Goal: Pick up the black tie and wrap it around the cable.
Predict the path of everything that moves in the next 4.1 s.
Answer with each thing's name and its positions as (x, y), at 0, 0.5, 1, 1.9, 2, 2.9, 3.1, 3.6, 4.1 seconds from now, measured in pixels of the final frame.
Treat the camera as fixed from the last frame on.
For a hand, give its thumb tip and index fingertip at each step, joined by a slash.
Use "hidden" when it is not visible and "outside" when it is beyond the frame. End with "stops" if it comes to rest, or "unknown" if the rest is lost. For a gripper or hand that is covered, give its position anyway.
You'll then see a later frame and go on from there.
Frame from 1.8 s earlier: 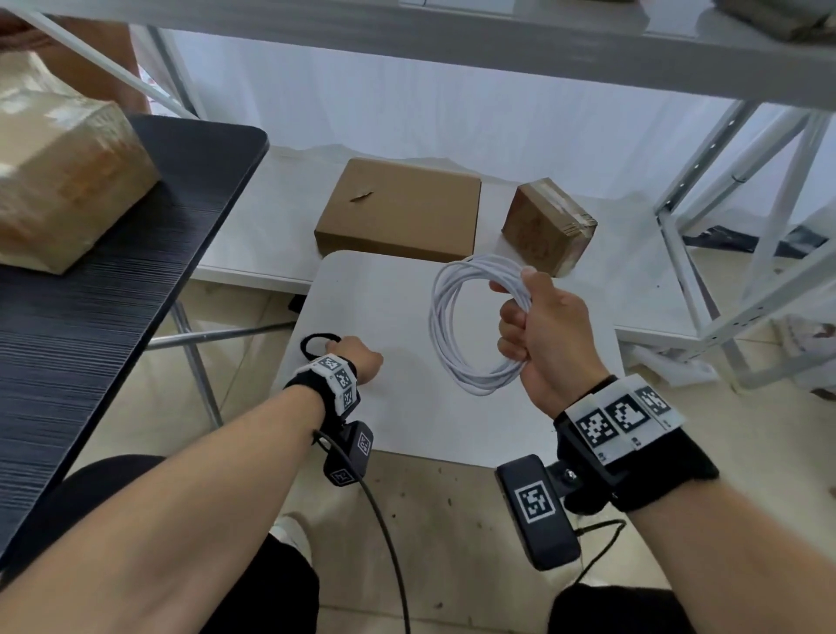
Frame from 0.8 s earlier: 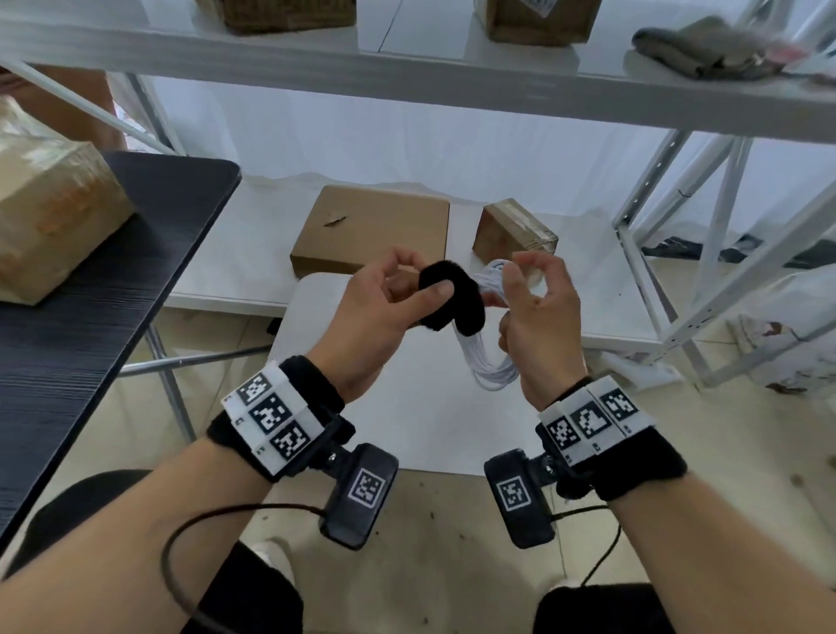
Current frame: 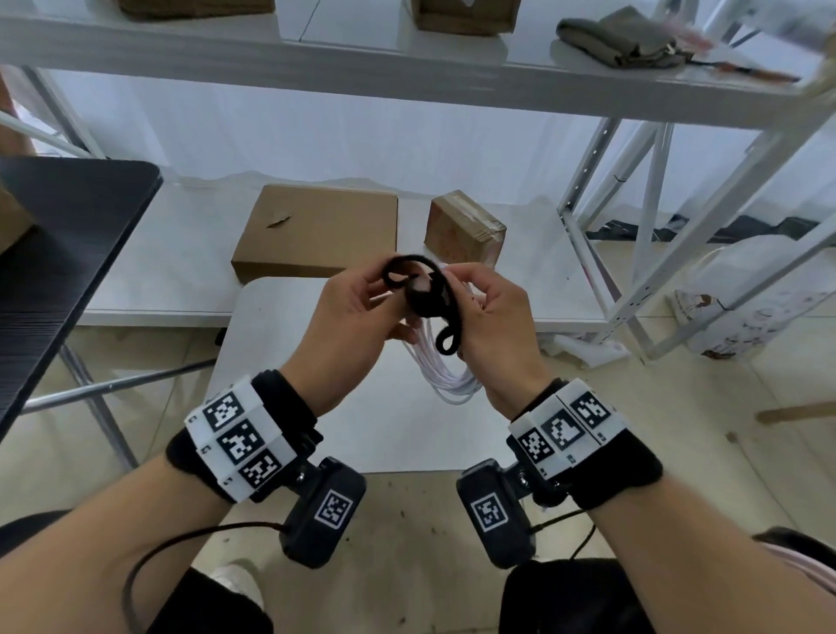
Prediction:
coiled white cable: (447, 353) (453, 341) (472, 323) (446, 297) (444, 297) (455, 332) (437, 345) (430, 350) (455, 345)
black tie strap: (426, 294) (415, 251) (447, 268) (444, 331) (444, 334) (405, 339) (400, 333) (408, 319) (433, 316)
left hand: (423, 287)/(432, 276) (379, 250)/(390, 287) (442, 299)/(461, 313) (436, 335)/(456, 323) (442, 344)/(453, 332) (426, 315)/(431, 296) (427, 307)/(399, 282) (409, 273)/(401, 276) (421, 304)/(402, 315)
right hand: (447, 271)/(433, 280) (464, 265)/(456, 275) (485, 251)/(479, 258) (456, 255)/(457, 249) (453, 255)/(454, 251) (442, 277)/(440, 283) (426, 290)/(421, 296) (423, 291)/(409, 281) (444, 281)/(440, 278)

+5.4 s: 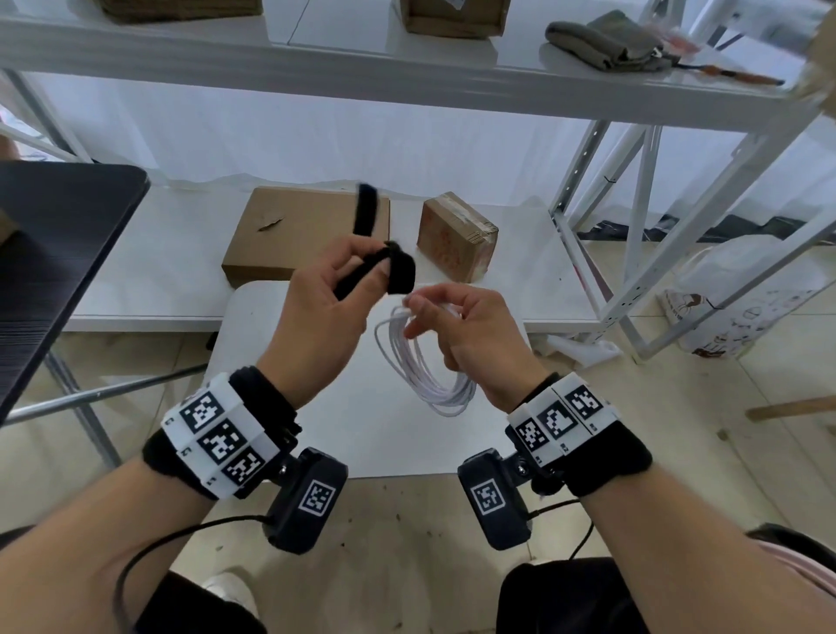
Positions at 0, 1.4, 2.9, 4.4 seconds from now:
coiled white cable: (426, 358) (409, 362) (404, 348) (410, 357)
black tie strap: (379, 259) (386, 301) (394, 306) (413, 343)
left hand: (387, 260)/(391, 259) (383, 277)/(390, 266) (406, 308)/(396, 267) (395, 310)/(397, 307)
right hand: (417, 297)/(409, 303) (421, 287)/(399, 299) (429, 276)/(414, 298) (434, 277)/(409, 305)

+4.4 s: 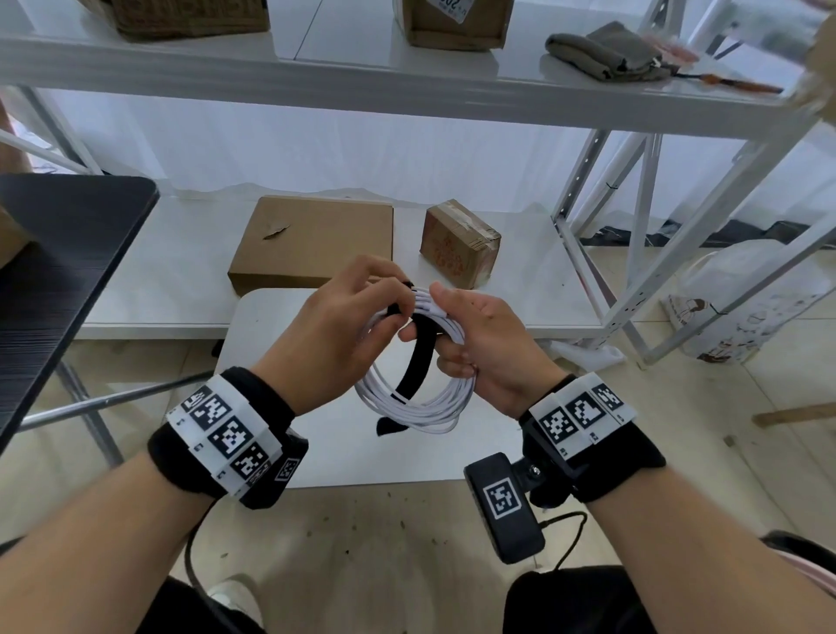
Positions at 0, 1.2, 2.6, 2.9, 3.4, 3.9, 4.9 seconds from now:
coiled white cable: (415, 363) (420, 373) (410, 377) (403, 385) (412, 375) (416, 382) (433, 402)
black tie strap: (418, 350) (421, 349) (414, 337) (408, 340) (429, 327) (429, 331) (449, 326)
left hand: (400, 317)/(402, 314) (404, 325)/(409, 311) (399, 301)/(381, 320) (397, 293)/(377, 313) (398, 305)/(404, 303) (418, 340)/(425, 299) (433, 365)/(443, 328)
right hand: (438, 285)/(414, 312) (435, 289)/(415, 313) (421, 302)/(427, 309) (410, 316)/(410, 320) (436, 293)/(421, 304) (440, 298)/(421, 312) (457, 279)/(439, 320)

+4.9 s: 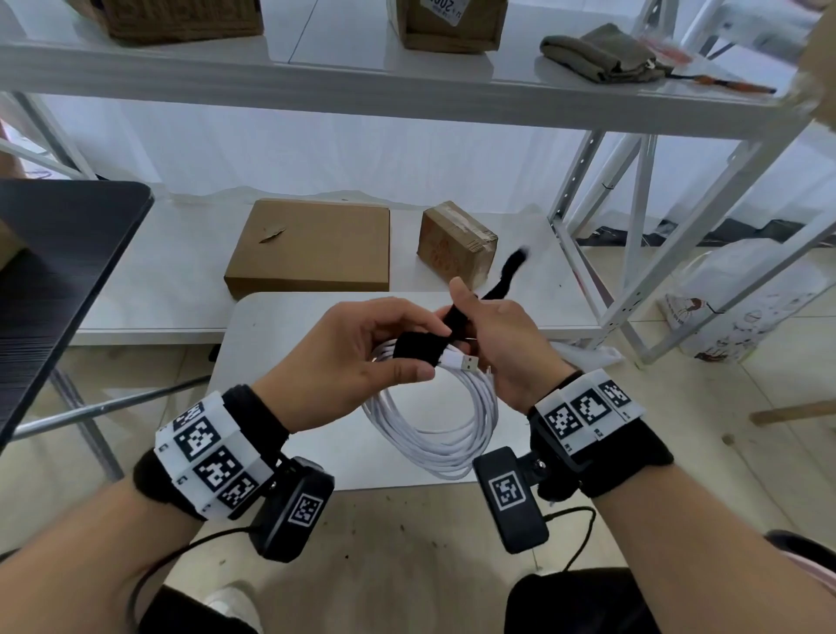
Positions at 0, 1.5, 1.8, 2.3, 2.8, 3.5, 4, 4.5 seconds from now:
coiled white cable: (431, 407) (403, 364) (402, 360) (409, 358) (406, 376) (426, 397) (421, 383) (416, 370)
black tie strap: (447, 329) (399, 324) (400, 320) (399, 327) (429, 310) (448, 326) (415, 332) (407, 318)
left hand: (430, 369)/(441, 332) (399, 326)/(405, 292) (394, 318)/(398, 287) (401, 313)/(402, 292) (408, 344)/(414, 319) (422, 362)/(431, 331) (412, 347)/(423, 310) (406, 333)/(419, 297)
right hand: (454, 282)/(437, 323) (413, 347)/(421, 298) (398, 356)/(414, 289) (403, 329)/(404, 312) (439, 280)/(436, 275) (480, 267)/(484, 244) (447, 303)/(448, 294) (432, 290)/(427, 277)

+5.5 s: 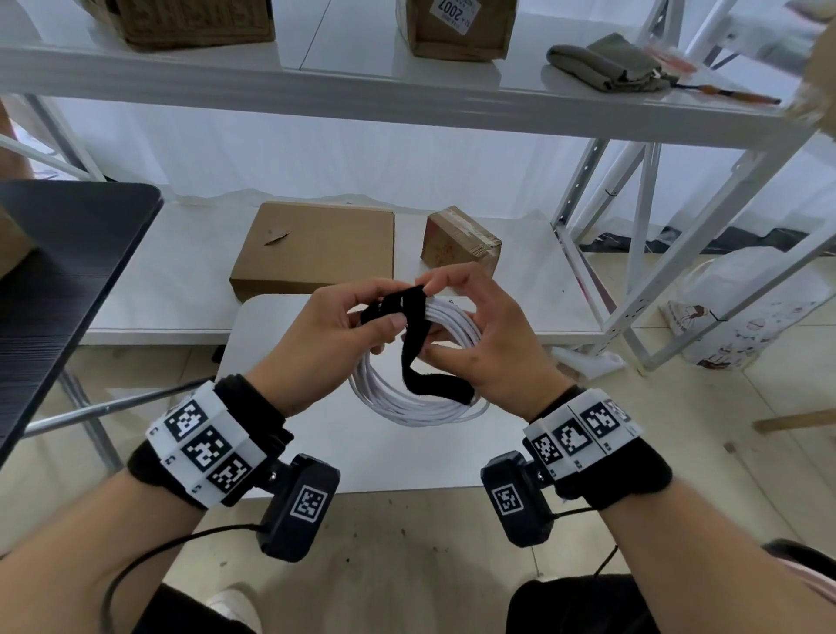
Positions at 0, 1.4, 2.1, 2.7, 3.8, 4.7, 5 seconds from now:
coiled white cable: (417, 363) (420, 375) (428, 378) (425, 376) (413, 367) (426, 360) (420, 361)
black tie strap: (411, 320) (431, 322) (436, 313) (421, 321) (400, 320) (423, 307) (419, 309)
left hand: (400, 319)/(419, 294) (408, 338)/(424, 308) (404, 339)/(423, 305) (407, 323)/(425, 299) (403, 326)/(416, 301) (395, 313)/(404, 299) (405, 318)/(400, 293)
right hand: (416, 345)/(429, 297) (461, 288)/(475, 252) (483, 283)/(468, 256) (419, 355)/(418, 348) (416, 349)/(418, 322) (422, 334)/(431, 323) (415, 341)/(417, 329)

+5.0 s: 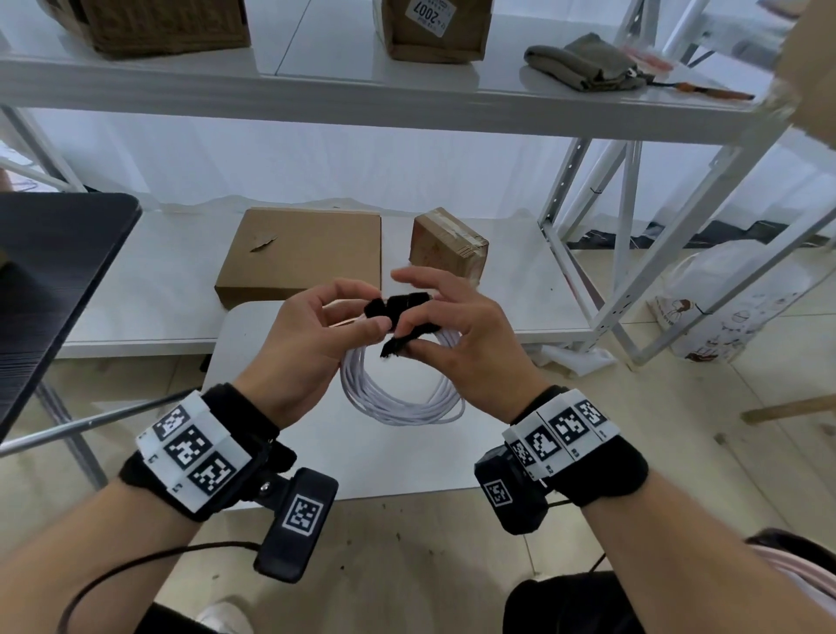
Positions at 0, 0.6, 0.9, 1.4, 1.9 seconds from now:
coiled white cable: (402, 366) (409, 374) (410, 373) (391, 365) (397, 347)
black tie strap: (400, 314) (419, 315) (417, 314) (387, 310) (403, 295)
left hand: (386, 323)/(380, 298) (391, 326)/(400, 304) (389, 303)/(389, 313) (354, 293)/(361, 294) (340, 284)/(373, 316)
right hand: (397, 346)/(399, 334) (400, 330)/(414, 317) (394, 330)/(415, 293) (406, 324)/(405, 301) (426, 287)/(406, 301)

